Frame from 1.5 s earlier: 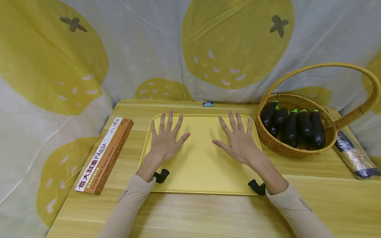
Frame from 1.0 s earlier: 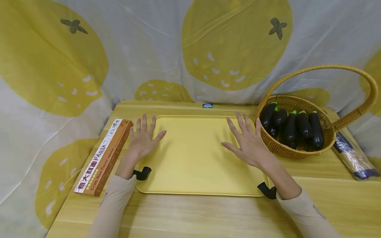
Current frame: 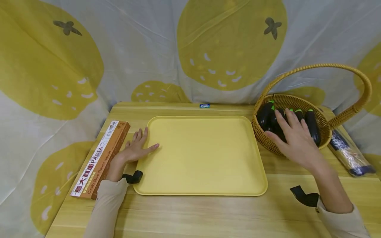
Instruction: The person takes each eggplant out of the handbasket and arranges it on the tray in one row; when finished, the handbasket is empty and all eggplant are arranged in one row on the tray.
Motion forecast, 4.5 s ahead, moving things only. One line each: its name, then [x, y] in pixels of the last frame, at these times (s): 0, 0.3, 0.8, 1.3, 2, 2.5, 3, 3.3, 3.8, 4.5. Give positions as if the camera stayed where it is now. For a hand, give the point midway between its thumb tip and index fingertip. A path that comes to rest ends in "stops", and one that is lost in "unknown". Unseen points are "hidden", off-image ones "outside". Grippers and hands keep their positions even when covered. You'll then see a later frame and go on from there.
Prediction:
dark purple eggplant with green stem: [313, 126] [313, 126] [312, 122] [308, 120] [310, 119] [294, 122] [296, 117] [292, 123] [262, 134] [183, 133]
left hand: [148, 136] [147, 140] [143, 144] unknown
right hand: [268, 121] [294, 116] [299, 119] [294, 122] [289, 123] [295, 120] [299, 119] [298, 126] [265, 141] [182, 138]

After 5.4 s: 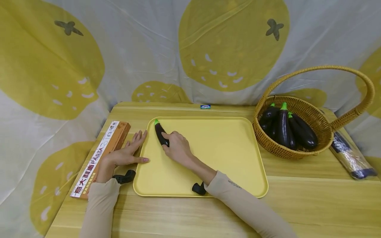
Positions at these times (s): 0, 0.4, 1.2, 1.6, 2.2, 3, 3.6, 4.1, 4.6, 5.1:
dark purple eggplant with green stem: [161, 134] [159, 135] [155, 138] stops
right hand: [158, 139] [153, 142] [148, 142] [147, 142] [157, 137] [250, 120] [289, 119] [283, 121] stops

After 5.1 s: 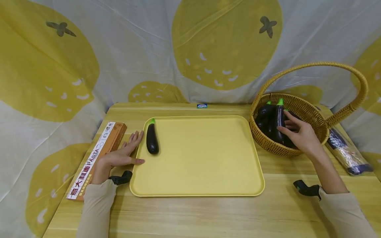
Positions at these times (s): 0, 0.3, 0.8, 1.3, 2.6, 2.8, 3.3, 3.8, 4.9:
dark purple eggplant with green stem: [280, 121] [280, 120] [279, 120] [280, 120] [277, 134] [268, 138] [240, 140] [194, 135] [168, 137]
right hand: [278, 118] [278, 118] [277, 119] [278, 119] [278, 130] [268, 134] [237, 135] [189, 132] [162, 132]

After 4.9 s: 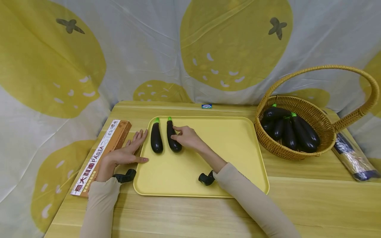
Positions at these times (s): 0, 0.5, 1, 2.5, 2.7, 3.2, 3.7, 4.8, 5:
right hand: [167, 132] [166, 133] [165, 134] [163, 136] [163, 136] [166, 136] [187, 129] [282, 112] [282, 109]

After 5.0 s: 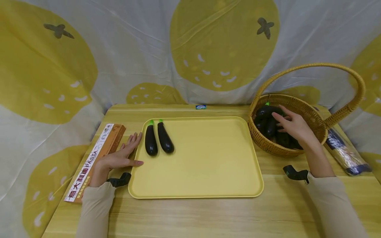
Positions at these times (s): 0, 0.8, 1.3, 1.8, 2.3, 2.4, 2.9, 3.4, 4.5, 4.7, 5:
dark purple eggplant with green stem: [269, 112] [268, 112] [262, 114] [263, 114] [261, 113] [260, 113] [266, 114] [277, 127] [189, 135] [182, 136] [178, 136]
right hand: [273, 108] [267, 105] [262, 106] [264, 107] [259, 108] [260, 108] [265, 109] [277, 124] [183, 133] [176, 134] [171, 135]

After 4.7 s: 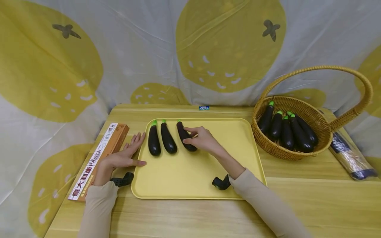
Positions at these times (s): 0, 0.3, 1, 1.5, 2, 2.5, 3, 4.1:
dark purple eggplant with green stem: [186, 137] [182, 137] stops
right hand: [179, 134] [175, 135] [175, 137] [173, 137] [174, 137] [196, 129] [255, 123] [294, 123]

